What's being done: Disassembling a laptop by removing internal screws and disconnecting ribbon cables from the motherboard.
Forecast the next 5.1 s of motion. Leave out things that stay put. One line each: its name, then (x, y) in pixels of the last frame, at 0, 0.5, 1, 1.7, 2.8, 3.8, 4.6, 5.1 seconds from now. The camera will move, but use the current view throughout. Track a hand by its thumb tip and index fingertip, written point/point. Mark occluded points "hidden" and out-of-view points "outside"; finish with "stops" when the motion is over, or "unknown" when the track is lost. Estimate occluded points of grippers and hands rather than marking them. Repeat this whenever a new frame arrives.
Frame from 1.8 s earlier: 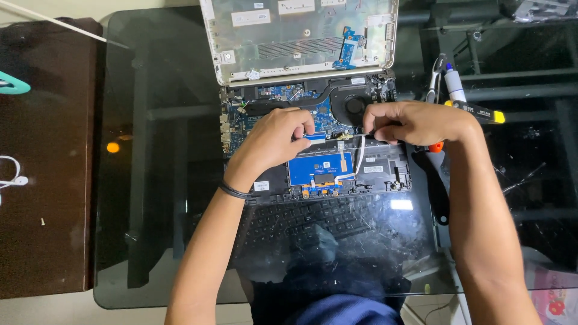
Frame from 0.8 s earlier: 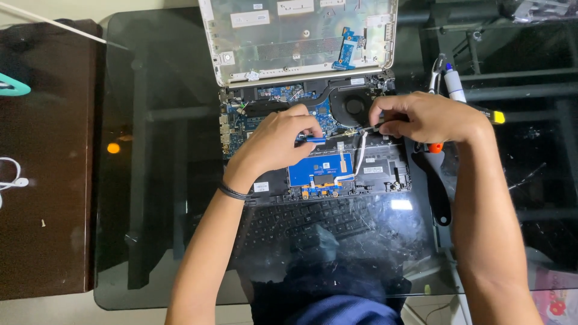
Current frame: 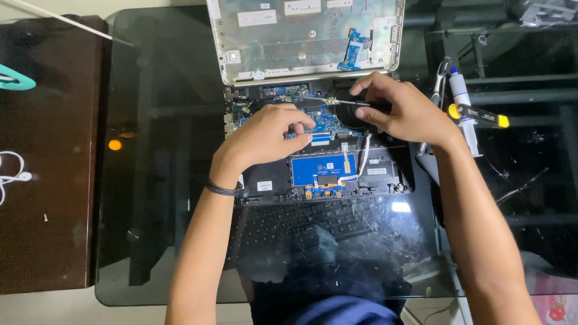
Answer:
black precision screwdriver with blue cap: (354, 103) (350, 73) (316, 59) (306, 51) (295, 52) (298, 54) (305, 49) (303, 52)
left hand: (306, 136)/(312, 130) (235, 106)/(242, 89) (234, 100)/(243, 101) (228, 100)/(243, 96) (231, 99)/(239, 104) (232, 101)/(238, 103) (241, 91)/(242, 99) (241, 89)/(241, 96)
right hand: (358, 114)/(354, 94) (366, 82)/(357, 69) (340, 64)/(328, 53) (316, 25)/(324, 29) (308, 27)/(313, 30) (309, 27)/(315, 34) (318, 18)/(321, 28) (314, 21)/(319, 29)

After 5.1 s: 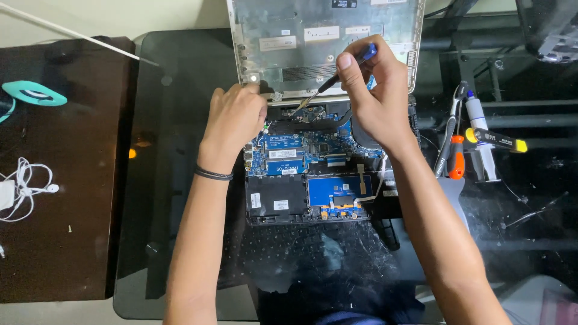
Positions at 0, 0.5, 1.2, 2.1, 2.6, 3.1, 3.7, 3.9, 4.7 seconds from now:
black precision screwdriver with blue cap: (328, 84) (333, 82) (334, 81) (331, 83) (305, 92) (306, 86) (322, 85) (315, 89) (322, 125)
left hand: (260, 110)/(260, 116) (256, 113)/(257, 122) (257, 109)/(258, 120) (258, 110)/(258, 120) (258, 111)/(258, 118) (253, 106)/(250, 110) (258, 118)/(260, 124) stops
right hand: (340, 58)/(343, 63) (347, 52)/(349, 62) (349, 52)/(351, 61) (344, 54)/(347, 64) (313, 76)/(317, 77) (323, 69)/(322, 70) (335, 60)/(338, 62) (328, 65)/(331, 69) (288, 123)/(283, 111)

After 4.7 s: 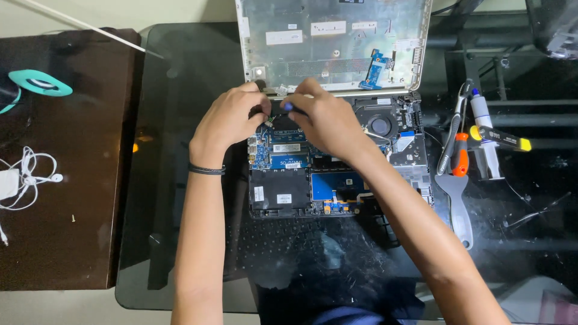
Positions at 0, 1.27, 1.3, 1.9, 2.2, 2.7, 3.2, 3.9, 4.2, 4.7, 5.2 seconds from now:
black precision screwdriver with blue cap: (327, 120) (314, 124) (314, 125) (307, 119) (310, 116) (323, 115) (312, 119) (309, 122) (310, 120) (312, 116) (351, 63)
left hand: (264, 115)/(266, 118) (253, 134)/(253, 118) (254, 135)/(253, 117) (252, 143)/(252, 118) (253, 144)/(253, 117) (253, 143)/(253, 117) (259, 143)/(254, 118) (257, 141)/(255, 116) (258, 141)/(254, 115) (259, 142)/(253, 116) (259, 134)/(256, 116)
right hand: (294, 117)/(288, 105) (276, 132)/(266, 131) (276, 132)/(266, 131) (271, 124)/(265, 120) (277, 124)/(270, 110) (285, 122)/(281, 114) (281, 122)/(276, 115) (278, 125)/(277, 115) (273, 117)/(275, 114) (281, 114)/(278, 110) (319, 70)/(326, 62)

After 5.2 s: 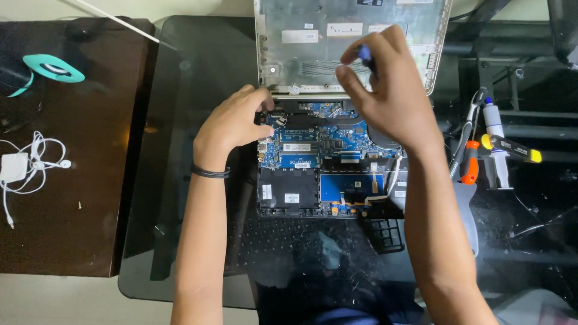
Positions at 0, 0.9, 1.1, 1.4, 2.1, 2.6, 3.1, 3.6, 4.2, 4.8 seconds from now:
black precision screwdriver with blue cap: (370, 65) (427, 69) (415, 64) (404, 64) (405, 61) (411, 62) (423, 62) (429, 63) (424, 67) (423, 66)
black wired laptop speaker pair: (320, 103) (320, 103) (320, 103) (320, 103) (320, 103) (321, 101) (325, 104) (334, 103) (337, 105) (338, 103)
left hand: (269, 131)/(268, 113) (306, 97)/(311, 92) (333, 90)/(338, 75) (354, 91)/(358, 86) (332, 96)/(336, 94) (296, 100)/(304, 101) (312, 109)/(317, 112) (325, 114)/(324, 116) (333, 114)/(321, 116) (331, 106)/(318, 117)
right hand: (337, 70)/(346, 63) (436, 42)/(437, 52) (424, 50)/(429, 50) (414, 51)/(423, 42) (416, 46)/(426, 37) (421, 43)/(436, 37) (431, 42)/(446, 40) (435, 43)/(451, 41) (427, 47)/(445, 42) (425, 44)/(438, 42)

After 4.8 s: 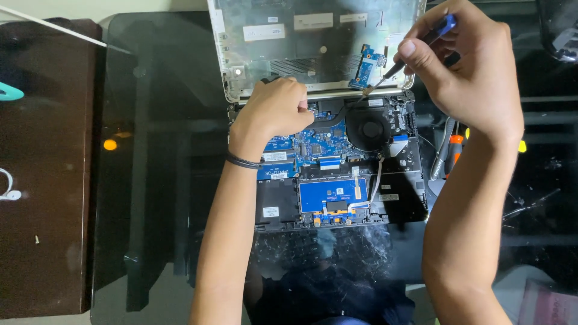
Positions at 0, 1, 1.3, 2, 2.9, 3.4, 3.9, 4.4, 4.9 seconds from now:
black precision screwdriver with blue cap: (397, 67) (402, 68) (402, 67) (350, 105) (326, 106) (333, 97) (390, 70) (395, 78) (387, 84)
black wired laptop speaker pair: (312, 106) (320, 106) (320, 106) (289, 98) (278, 106) (281, 100) (315, 79) (310, 62) (296, 86)
left hand: (304, 109)/(290, 123) (309, 108)/(300, 118) (306, 101)/(296, 111) (289, 106)/(280, 115) (258, 119)/(252, 118) (263, 121)/(265, 94) (322, 106)/(331, 87) (282, 68)/(270, 66) (263, 80)/(257, 71)
right hand: (398, 42)/(413, 39) (403, 37)/(417, 37) (407, 31)/(419, 32) (294, 115)/(296, 84) (298, 93)/(295, 97) (300, 84)/(300, 89) (342, 50)/(338, 52) (343, 60)/(338, 51) (325, 88)/(334, 73)

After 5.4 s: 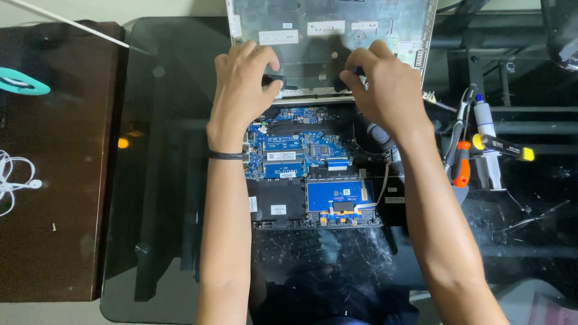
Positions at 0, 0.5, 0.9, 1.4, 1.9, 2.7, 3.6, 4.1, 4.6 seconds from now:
black precision screwdriver with blue cap: (402, 88) (407, 62) (388, 65) (391, 60) (388, 62) (400, 60) (396, 69) (413, 48) (432, 46)
black wired laptop speaker pair: (308, 88) (330, 92) stops
left hand: (280, 79)/(274, 69) (303, 84)/(301, 71) (336, 85)/(342, 79) (329, 84)/(324, 86) (326, 81)/(316, 88) (329, 88)/(323, 95) (344, 100)/(331, 102) (308, 87)/(305, 85) (258, 123)/(264, 114)
right hand: (345, 74)/(352, 69) (442, 33)/(432, 37) (423, 44)/(428, 41) (428, 43)/(432, 38) (421, 48)/(429, 37) (450, 38)/(450, 30) (434, 54)/(435, 43) (453, 32)/(470, 15) (476, 28)/(478, 27)

